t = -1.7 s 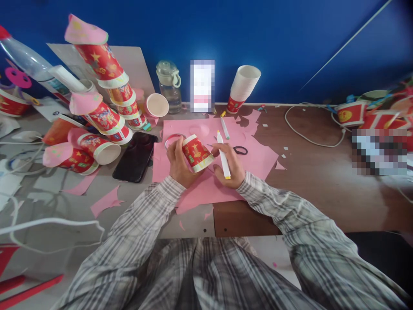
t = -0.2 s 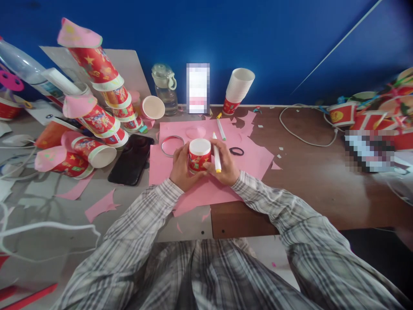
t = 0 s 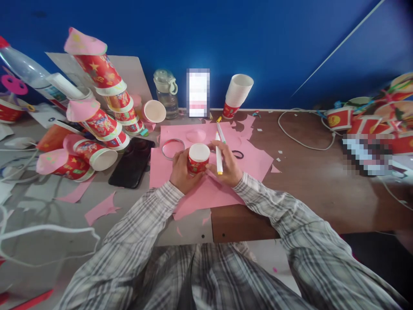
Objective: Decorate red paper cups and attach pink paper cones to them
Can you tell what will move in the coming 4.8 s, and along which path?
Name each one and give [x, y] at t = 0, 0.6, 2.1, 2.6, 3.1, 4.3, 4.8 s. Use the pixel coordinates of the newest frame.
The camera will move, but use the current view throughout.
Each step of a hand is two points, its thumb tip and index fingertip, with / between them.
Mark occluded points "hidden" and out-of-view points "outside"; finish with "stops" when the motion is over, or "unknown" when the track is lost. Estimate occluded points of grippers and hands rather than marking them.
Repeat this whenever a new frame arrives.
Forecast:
white marker with yellow end: [219, 156] [215, 160] hidden [221, 174] [214, 172] [218, 126] [215, 124]
pink paper cone: [196, 135] [196, 135] [220, 129] [187, 169] [184, 173] [167, 149] [168, 150]
left hand: [205, 171]/[193, 150] [204, 173]/[193, 151] [199, 170]/[178, 143] [186, 177]/[189, 149] [192, 164]/[186, 162] [166, 146]/[164, 139] [168, 145]/[166, 139]
right hand: [200, 169]/[206, 143] [197, 175]/[202, 147] [220, 123]/[215, 126] [189, 173]/[181, 161] [186, 177]/[179, 158] [215, 127]/[212, 126] [212, 129]/[210, 124]

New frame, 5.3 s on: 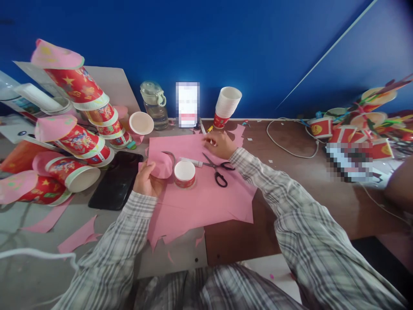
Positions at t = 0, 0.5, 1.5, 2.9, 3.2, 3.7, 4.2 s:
short red paper cup: [185, 174] [185, 174] hidden [185, 177] [178, 172] [160, 154] [158, 152]
pink paper cone: [160, 165] [159, 165] [188, 172] [212, 222] [211, 227] [205, 215] [191, 181]
white glue stick: [195, 163] [193, 154] [209, 160] [189, 178] [178, 176] [157, 150] [199, 146]
thin clear tape ring: [167, 160] [167, 160] [167, 160] [167, 160] [167, 160] [140, 151] [139, 151]
left hand: [157, 161]/[155, 155] [153, 161]/[155, 155] [182, 163]/[187, 149] [214, 214]/[219, 210] [213, 218]/[219, 215] [206, 207]/[212, 202] [187, 172]/[191, 168]
right hand: [201, 144]/[198, 143] [194, 156]/[195, 156] [200, 153]/[202, 156] [185, 180]/[178, 152] [179, 177]/[173, 160] [158, 157]/[151, 136] [197, 149]/[200, 145]

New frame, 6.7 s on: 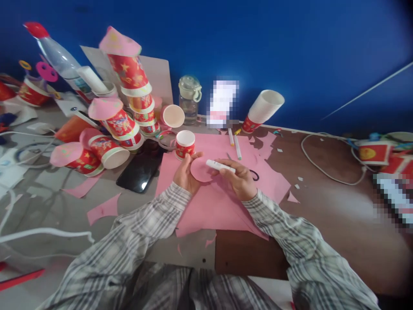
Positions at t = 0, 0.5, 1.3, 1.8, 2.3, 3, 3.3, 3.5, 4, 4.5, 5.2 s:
pink paper cone: [202, 170] [217, 168] [223, 163] [223, 168] [209, 175] [220, 184] [219, 182] [218, 182] [216, 180] stops
white glue stick: [220, 167] [232, 161] [237, 158] [238, 160] [226, 169] [218, 165] [216, 163] [213, 161] [211, 160] stops
left hand: [188, 154]/[203, 154] [200, 158]/[204, 154] [204, 178]/[210, 171] [207, 167]/[213, 160] [197, 160]/[214, 161] [217, 179]/[223, 169] [214, 176]/[221, 167] [216, 177]/[221, 168] [213, 176]/[219, 167] stops
right hand: [214, 168]/[213, 165] [227, 161]/[227, 155] [231, 159]/[231, 151] [232, 161]/[230, 154] [219, 174]/[224, 166] [228, 160]/[219, 160] [221, 164]/[223, 170] [218, 161]/[222, 180] [218, 165]/[222, 178] [217, 162]/[221, 177] [217, 157]/[217, 173]

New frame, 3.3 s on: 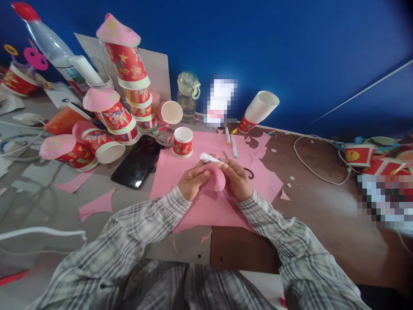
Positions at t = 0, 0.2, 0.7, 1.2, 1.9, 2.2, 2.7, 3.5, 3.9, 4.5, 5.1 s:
pink paper cone: [215, 178] [214, 179] [212, 177] [211, 176] [210, 175] [209, 175] [208, 173] [206, 170] [207, 171] [210, 167] [210, 167]
white glue stick: [212, 160] [210, 158] [208, 157] [206, 156] [206, 155] [210, 158] [242, 158] [214, 174] [218, 171] [211, 175] [211, 174]
left hand: [211, 173]/[217, 164] [212, 173]/[217, 164] [210, 172]/[215, 164] [209, 172]/[214, 163] [209, 170]/[214, 162] [208, 169]/[213, 159] [200, 161]/[210, 158] [211, 172]/[212, 157] stops
right hand: [217, 161]/[219, 168] [215, 158]/[218, 177] [214, 161]/[218, 175] [214, 159]/[216, 174] [213, 154]/[213, 170] [208, 170]/[212, 161] [239, 160]/[243, 155] [213, 178]/[207, 170] [214, 171]/[212, 166] [208, 175]/[204, 170] [208, 173]/[203, 168]

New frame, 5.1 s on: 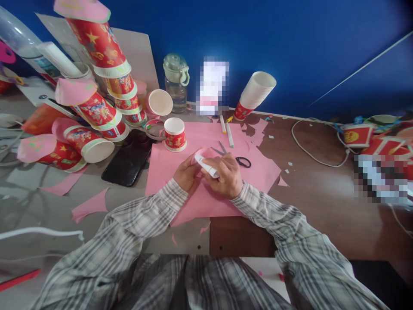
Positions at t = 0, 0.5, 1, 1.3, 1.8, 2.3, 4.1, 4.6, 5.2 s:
white glue stick: [206, 166] [208, 163] [206, 165] [215, 160] [214, 161] [231, 145] [201, 168] [201, 167] [209, 158]
left hand: [204, 165]/[204, 149] [205, 166]/[205, 149] [203, 164]/[201, 147] [200, 162]/[199, 147] [198, 160]/[196, 146] [196, 158]/[193, 144] [202, 162]/[201, 153] [201, 161]/[201, 154] [200, 160]/[200, 151]
right hand: [204, 165]/[198, 160] [205, 163]/[199, 158] [203, 164]/[198, 159] [210, 160]/[205, 154] [208, 161]/[204, 155] [220, 153]/[216, 142] [195, 169]/[191, 164] [197, 168]/[192, 162] [204, 160]/[200, 155]

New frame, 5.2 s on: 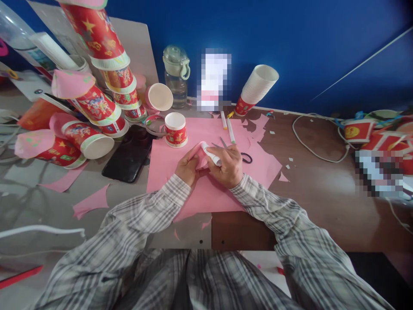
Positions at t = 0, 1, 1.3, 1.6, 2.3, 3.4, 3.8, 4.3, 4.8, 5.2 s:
white glue stick: [211, 154] [223, 149] [218, 144] [221, 142] [208, 163] [205, 158] [223, 142] [223, 140] [215, 163] [211, 157]
left hand: [203, 155]/[202, 146] [200, 153]/[200, 146] [199, 151]/[201, 146] [211, 161]/[207, 148] [206, 158]/[208, 154] [200, 153]/[200, 146] [198, 151]/[198, 149] [211, 162]/[206, 151] [204, 154]/[200, 154] [202, 153]/[201, 149]
right hand: [205, 156]/[202, 151] [215, 153]/[213, 143] [209, 152]/[211, 140] [214, 150]/[214, 137] [201, 167]/[196, 162] [200, 163]/[194, 159] [215, 151]/[216, 138] [215, 149]/[215, 135] [209, 168]/[204, 162] [207, 159]/[201, 156]

